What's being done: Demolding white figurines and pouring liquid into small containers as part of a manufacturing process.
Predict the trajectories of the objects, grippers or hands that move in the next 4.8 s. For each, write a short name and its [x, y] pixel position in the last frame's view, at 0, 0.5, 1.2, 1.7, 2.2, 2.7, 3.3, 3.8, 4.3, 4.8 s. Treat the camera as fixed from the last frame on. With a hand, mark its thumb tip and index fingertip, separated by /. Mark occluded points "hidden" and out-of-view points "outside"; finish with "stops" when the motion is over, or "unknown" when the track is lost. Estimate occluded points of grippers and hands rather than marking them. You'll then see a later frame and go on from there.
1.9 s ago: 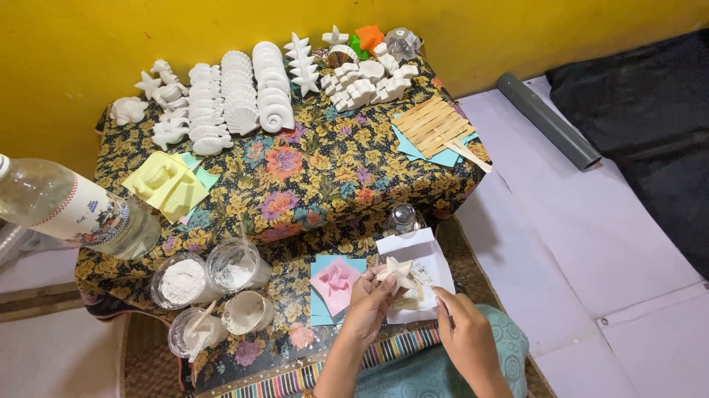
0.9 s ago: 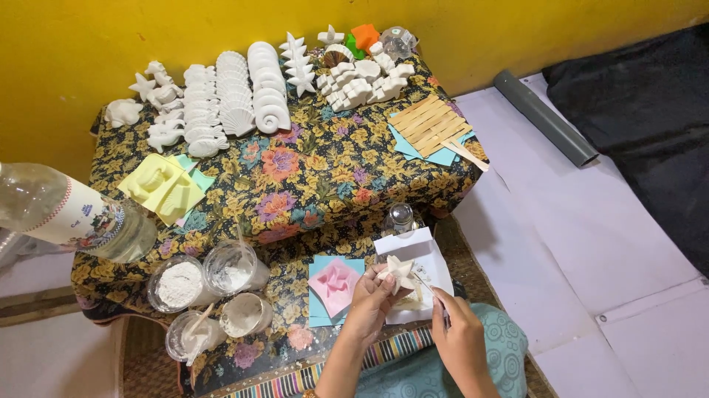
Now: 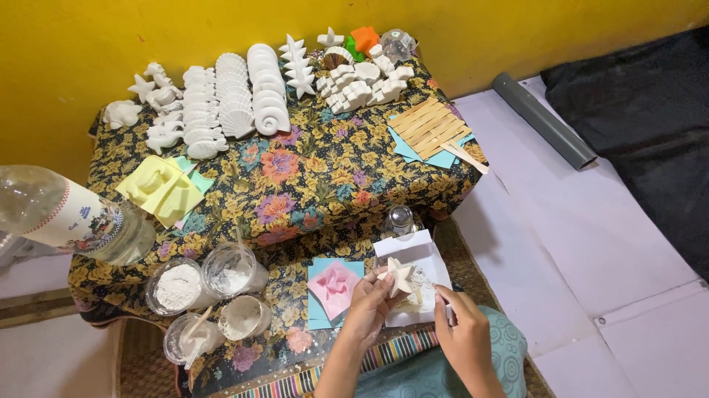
white starfish figurine: [398, 275] [403, 281] [417, 283] [406, 278] [412, 283] [412, 286] [405, 289] [400, 277] [401, 280] [401, 285]
thin scraping tool: [436, 291] [439, 286] [453, 282] [443, 299] [444, 283] [438, 282] [446, 276] [429, 302] [438, 292] [438, 289]
left hand: [391, 278]/[393, 269] [388, 279]/[401, 275] [414, 298]/[407, 267] [408, 299]/[403, 257] [403, 296]/[410, 264] [401, 301]/[403, 272] [402, 308]/[405, 277] [393, 289]/[396, 270] [389, 290]/[396, 275] [395, 290]/[400, 286]
right hand: [439, 305]/[436, 287] [436, 293]/[438, 280] [424, 298]/[428, 277] [426, 309]/[426, 279] [420, 289]/[423, 284] [415, 294]/[416, 270] [430, 277]/[438, 263] [420, 304]/[423, 295] [431, 291]/[437, 286] [428, 285]/[432, 279]

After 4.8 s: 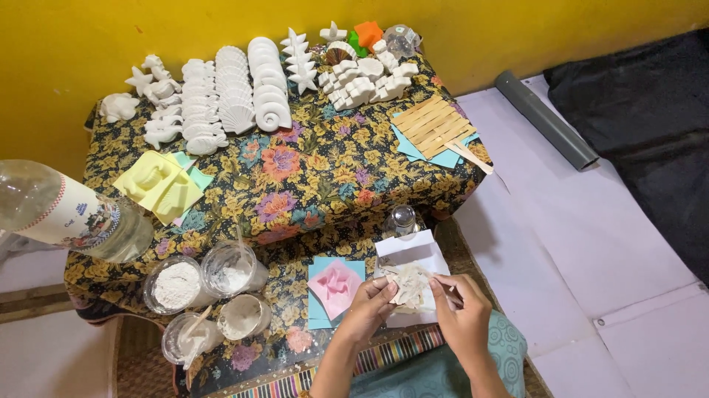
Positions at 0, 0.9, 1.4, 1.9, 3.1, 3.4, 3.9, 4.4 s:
thin scraping tool: [441, 289] [441, 292] [441, 290] [433, 300] [459, 283] [434, 283] [445, 284] [441, 278]
left hand: [397, 289]/[402, 285] [392, 286]/[388, 264] [392, 288]/[390, 267] [396, 277]/[392, 264] [399, 279]/[407, 281] [396, 280]/[408, 281] [386, 273]/[401, 277] [391, 276]/[407, 280]
right hand: [431, 285]/[435, 279] [433, 291]/[437, 285] [431, 285]/[435, 278] [420, 304]/[423, 279] [452, 283]/[453, 268] [435, 290]/[438, 281] [437, 284]/[442, 278] [436, 281]/[439, 271]

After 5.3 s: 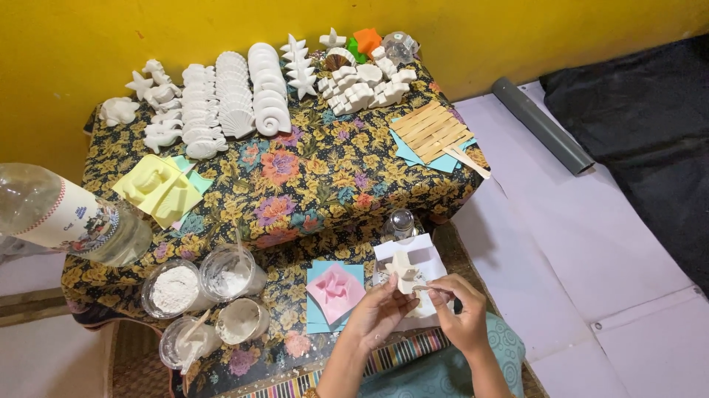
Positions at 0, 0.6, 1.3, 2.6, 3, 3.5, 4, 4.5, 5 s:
white starfish figurine: [403, 273] [407, 280] [414, 291] [410, 300] [408, 299] [405, 299] [413, 300] [406, 291] [406, 299]
thin scraping tool: [434, 290] [466, 298] [453, 278] [432, 282] [430, 283] [427, 278] [412, 278] [433, 290] [438, 302]
left hand: [393, 279]/[402, 286] [414, 294]/[403, 278] [405, 303]/[410, 281] [402, 300]/[398, 278] [401, 299]/[392, 275] [399, 296]/[391, 272] [403, 299]/[397, 262] [400, 297]/[388, 254] [400, 299]/[400, 256]
right hand: [430, 294]/[428, 288] [432, 292]/[446, 259] [424, 288]/[422, 285] [429, 288]/[435, 284] [428, 291]/[435, 286] [431, 279]/[436, 274] [422, 296]/[413, 289] [414, 311]/[410, 282] [438, 305]/[408, 297]

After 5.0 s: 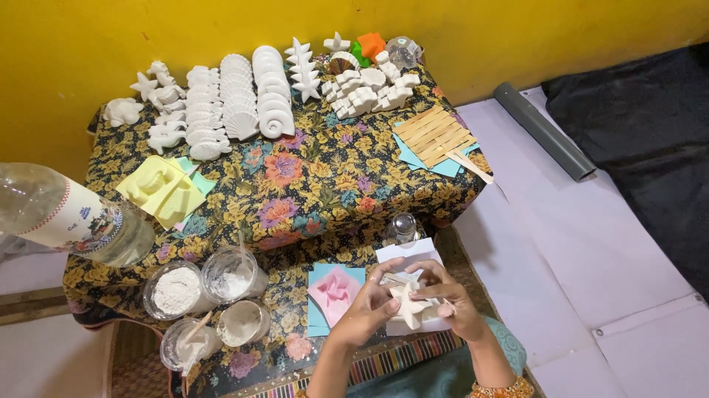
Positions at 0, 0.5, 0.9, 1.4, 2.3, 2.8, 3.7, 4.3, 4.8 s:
white starfish figurine: [408, 303] [408, 300] [406, 299] [400, 295] stops
thin scraping tool: [440, 306] [445, 289] [445, 286] [446, 285] [439, 288] [437, 285] [451, 284] [438, 283] [437, 282]
left hand: [401, 303]/[402, 260] [394, 305]/[397, 259] [396, 295]/[382, 254] [393, 286]/[386, 258] [392, 287]/[396, 273] [395, 289]/[403, 275] [395, 283]/[405, 276] [392, 285]/[400, 280] [390, 283]/[400, 281]
right hand: [439, 310]/[410, 301] [424, 292]/[421, 292] [418, 295]/[416, 295] [445, 286]/[433, 270] [431, 290]/[434, 287] [425, 285]/[431, 282] [432, 282]/[435, 270] [431, 286]/[434, 283] [427, 285]/[429, 277]

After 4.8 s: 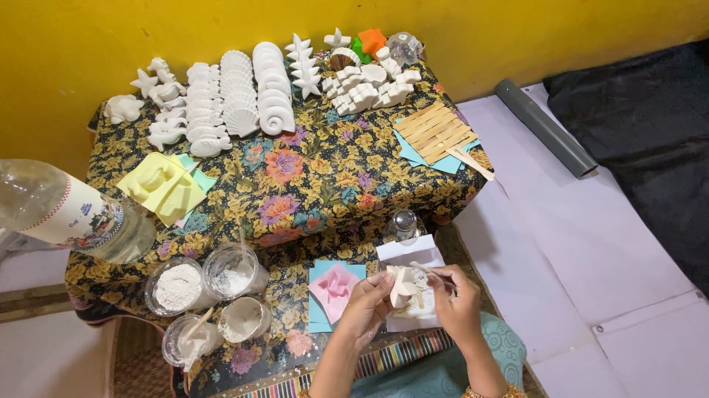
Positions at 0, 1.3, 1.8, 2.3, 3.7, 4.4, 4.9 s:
white starfish figurine: [403, 286] [409, 298] [405, 301] [411, 296] [408, 294] [408, 291] [408, 288]
thin scraping tool: [438, 276] [433, 292] [422, 282] [430, 294] [430, 287] [435, 298] [437, 305]
left hand: [391, 278]/[401, 276] [397, 295]/[400, 286] [395, 294]/[396, 291] [411, 310]/[404, 274] [399, 295]/[403, 291] [413, 301]/[412, 291] [406, 300]/[406, 281]
right hand: [428, 279]/[430, 272] [431, 298]/[428, 292] [427, 290]/[425, 284] [417, 310]/[416, 276] [430, 293]/[424, 285] [434, 306]/[413, 277] [428, 305]/[419, 286]

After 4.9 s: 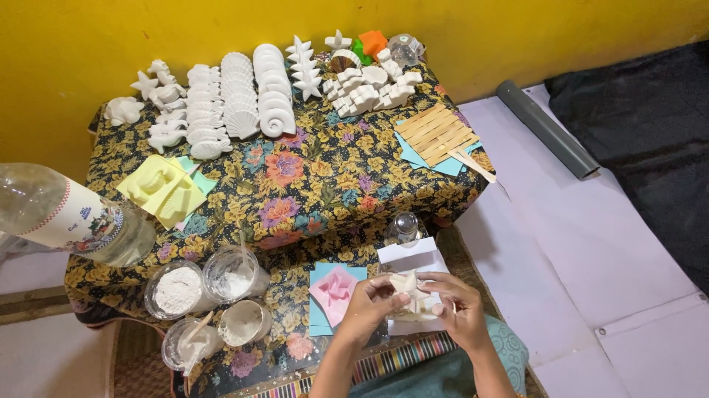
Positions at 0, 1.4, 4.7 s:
white starfish figurine: [409, 290] [404, 260] [304, 97]
thin scraping tool: [438, 307] [412, 303] hidden
left hand: [407, 302]/[407, 283] [374, 282]/[382, 266] [302, 333]/[301, 320]
right hand: [429, 307]/[420, 288] [403, 281]/[429, 241] [322, 101]/[318, 57]

